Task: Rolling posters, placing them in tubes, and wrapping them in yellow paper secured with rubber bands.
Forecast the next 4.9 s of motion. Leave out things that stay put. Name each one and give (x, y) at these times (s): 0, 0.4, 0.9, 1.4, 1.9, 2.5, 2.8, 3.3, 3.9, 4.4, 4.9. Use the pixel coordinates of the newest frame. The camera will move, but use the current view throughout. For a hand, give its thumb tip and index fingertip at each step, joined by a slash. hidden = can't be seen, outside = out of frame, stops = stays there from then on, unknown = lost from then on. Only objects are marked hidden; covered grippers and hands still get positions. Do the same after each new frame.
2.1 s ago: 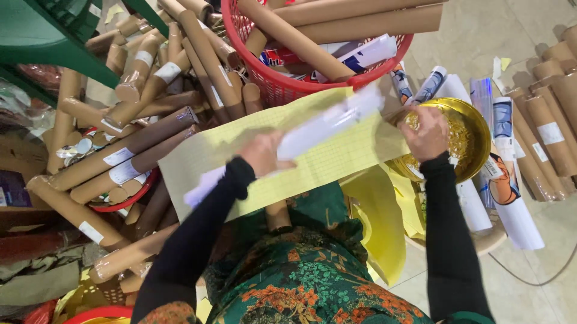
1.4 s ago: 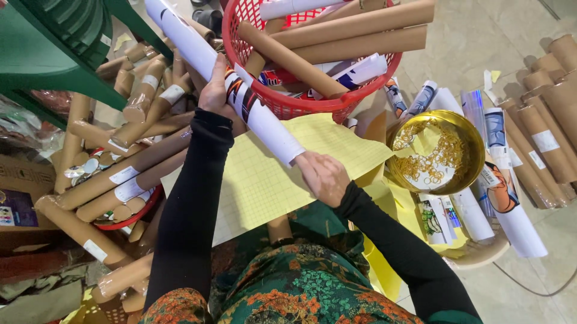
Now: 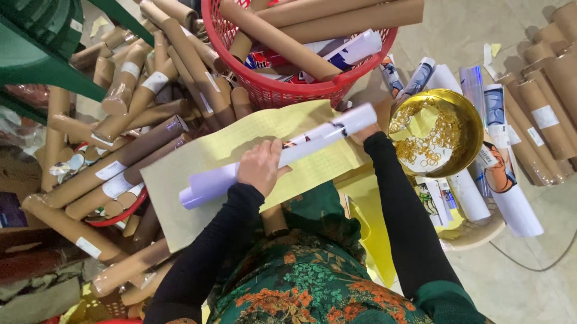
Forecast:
rolled white poster with black and orange print: (279, 155) (278, 171) (280, 171) (275, 176) (306, 162) (273, 174) (265, 163) hidden hidden hidden hidden
yellow grid paper sheet: (266, 148) (276, 146) (280, 138) (267, 144) (285, 144) (268, 146) (256, 153) (270, 168) (273, 169) (273, 164) (278, 132)
left hand: (291, 172)/(276, 139) (305, 200)/(281, 152) (281, 178)/(274, 148) (261, 198)/(259, 168) (283, 196)/(281, 195) (259, 191)/(257, 184) (250, 187)/(248, 161) (248, 175)/(238, 168) (249, 186)/(243, 174) (251, 173)/(248, 157) (255, 164)/(251, 146)
right hand: (349, 123)/(348, 110) (376, 96)/(379, 98) (303, 186)/(295, 167) (282, 185)/(283, 179) (172, 193)/(156, 201) (154, 179)/(155, 176) (279, 177)/(274, 155) (283, 164)/(289, 158) (293, 181)/(283, 160) (291, 177)/(283, 147) (293, 128)/(292, 118)

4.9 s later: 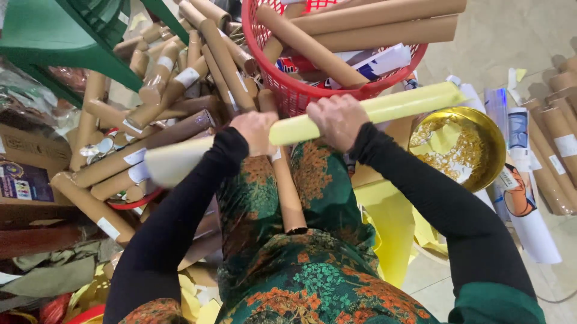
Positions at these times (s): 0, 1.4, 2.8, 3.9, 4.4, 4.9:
yellow grid paper sheet: (302, 128) (258, 50) (230, 29) (157, 62) (174, 59) (240, 50)
brown cardboard tube with white label: (281, 162) (281, 162) (281, 162) (271, 157) (285, 134) (302, 147)
left hand: (277, 157)/(275, 139) (263, 21)/(261, 12) (229, 8)/(241, 18) (151, 37)/(148, 27) (147, 25)/(159, 23) (271, 60)/(267, 47)
right hand: (319, 125)/(320, 114) (264, 108)/(261, 78) (316, 107)/(319, 94) (285, 223)/(278, 217) (278, 161)/(285, 118) (286, 160)/(295, 129)

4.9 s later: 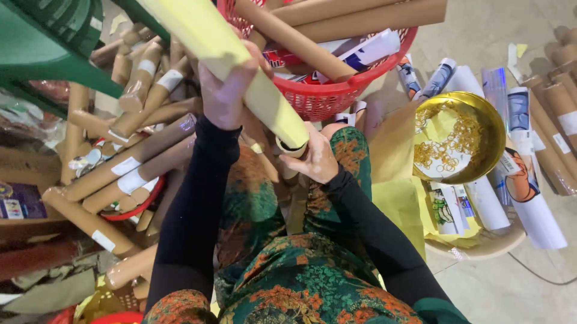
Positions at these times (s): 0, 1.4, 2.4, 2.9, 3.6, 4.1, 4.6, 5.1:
yellow grid paper sheet: (221, 50) (279, 135) (288, 152) (279, 127) hidden hidden hidden hidden
brown cardboard tube with white label: (292, 150) (281, 159) (290, 158) (283, 134) (244, 110) (224, 68) (198, 73) (212, 72)
rolled white poster with red and blue print: (358, 57) (358, 57) (358, 57) (358, 57) (358, 57) (358, 57) (358, 57) (358, 45)
left hand: (252, 60)/(247, 46) (296, 164)/(283, 129) (292, 177)/(290, 159) (298, 166)/(265, 136) (277, 152)/(251, 143) (244, 103)/(245, 94) (240, 86)/(220, 67) (287, 47)/(295, 53)
right hand: (281, 159)/(287, 126) (296, 171)/(299, 133) (287, 172)/(300, 154) (281, 146)/(284, 131) (271, 123)/(270, 100) (283, 152)/(276, 131) (314, 74)/(325, 55) (336, 65)/(331, 53)

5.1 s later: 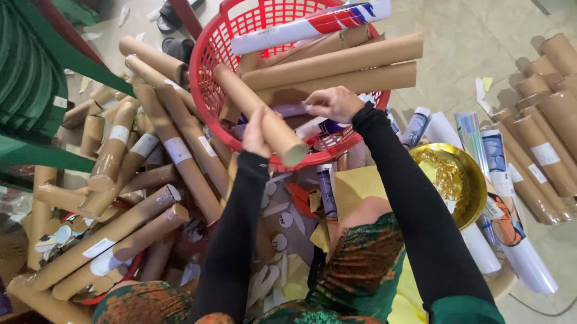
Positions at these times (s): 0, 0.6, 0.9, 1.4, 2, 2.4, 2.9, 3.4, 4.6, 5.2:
plain brown cardboard tube: (260, 114) (227, 121) (237, 130) (249, 121) (255, 122) (295, 122) stops
long brown cardboard tube: (334, 63) (334, 63) (334, 63) (334, 63) (334, 63) (336, 69) (320, 79) (279, 123) (274, 175) (285, 149)
rolled white poster with red and blue print: (329, 117) (328, 92) (280, 131) (280, 133) (353, 65) (243, 100) (248, 111) (251, 135) (244, 177) (233, 169)
white shipping label: hidden (356, 87) hidden hidden hidden hidden (260, 121) (262, 138) (257, 175) (243, 160)
left hand: (260, 109)/(269, 112) (225, 141)/(251, 136) (241, 147)/(250, 133) (239, 136)/(243, 124) (235, 126)/(246, 117) (230, 103)/(250, 105) (238, 120)/(256, 118) (242, 135)/(253, 131) (238, 170)/(252, 164) (221, 157)/(249, 163)
right hand: (311, 124)/(305, 111) (394, 121)/(393, 88) (313, 166)/(306, 153) (296, 163)/(290, 150) (368, 107)/(360, 90) (344, 70)/(341, 54) (330, 97)/(330, 101) (290, 151)/(280, 150) (277, 202)/(278, 174) (290, 164)/(287, 144)

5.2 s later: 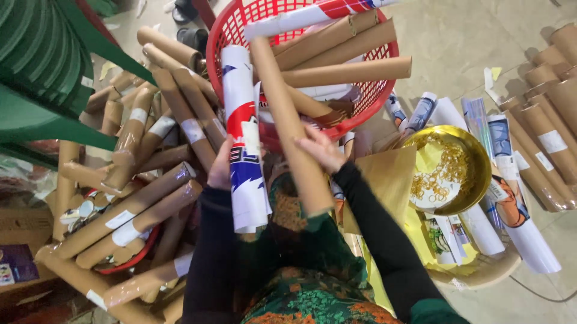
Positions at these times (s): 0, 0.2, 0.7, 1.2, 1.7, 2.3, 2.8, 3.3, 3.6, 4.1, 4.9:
long brown cardboard tube: (291, 126) (300, 49) (319, 68) stops
long brown cardboard tube: (338, 73) (338, 73) (334, 72) (316, 83) (274, 132) (274, 178) stops
rolled white poster with red and blue print: (243, 140) (229, 113) (224, 101) (239, 119) (239, 149) (243, 161) (246, 153) (297, 141) (327, 125) stops
white shipping label: (252, 138) (237, 128) (236, 131) (257, 132) (259, 148) (260, 157) (261, 156) (387, 74) (330, 99) (267, 125) (291, 161)
left hand: (230, 134)/(256, 140) (213, 126)/(246, 128) (214, 134)/(243, 133) (236, 132)/(261, 134) (241, 145)/(253, 138) (236, 148)/(253, 138) (238, 143)/(249, 131) (290, 121)/(303, 127) (309, 117)/(306, 108) (269, 125)/(270, 116) (291, 154)/(289, 148)
right hand: (297, 141)/(293, 124) (323, 92)/(325, 54) (331, 77)/(330, 72) (330, 98)/(326, 88) (286, 144)/(279, 136) (269, 166)/(267, 151) (268, 170)/(268, 164) (378, 94)/(382, 91) (342, 109)/(338, 102) (309, 141)/(308, 143) (298, 149)/(298, 147)

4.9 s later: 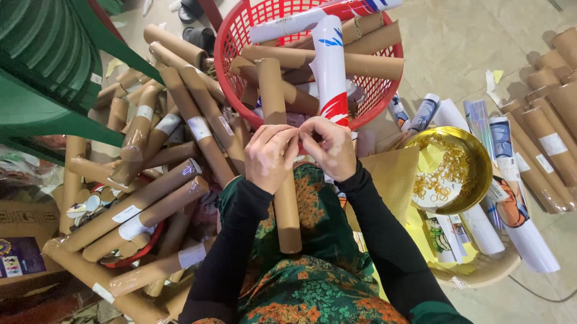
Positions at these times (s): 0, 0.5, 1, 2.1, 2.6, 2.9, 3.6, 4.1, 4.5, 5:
long brown cardboard tube: (280, 157) (280, 157) (280, 157) (282, 163) (288, 182) stops
rolled white poster with red and blue print: (334, 97) (334, 97) (334, 97) (334, 97) (328, 101) (315, 95) (335, 110) (359, 74) (423, 76) (319, 46)
white shipping label: (298, 142) (313, 100) (286, 153) (278, 170) (283, 164) stops
left hand: (297, 138)/(296, 132) (211, 126)/(215, 124) (286, 175)/(285, 163) (283, 167)/(280, 152) (267, 143)/(263, 134) (295, 125)/(290, 114) (312, 101)/(318, 101) (333, 56)/(340, 56) (314, 44)/(324, 47) (275, 39)/(278, 30)
right hand: (304, 134)/(304, 132) (346, 95)/(351, 96) (301, 146)/(299, 142) (281, 160)/(282, 145) (329, 132)/(348, 99) (317, 143)/(335, 103) (330, 148)/(335, 144) (440, 170)/(443, 171) (429, 164)/(435, 151) (342, 172)/(338, 146)

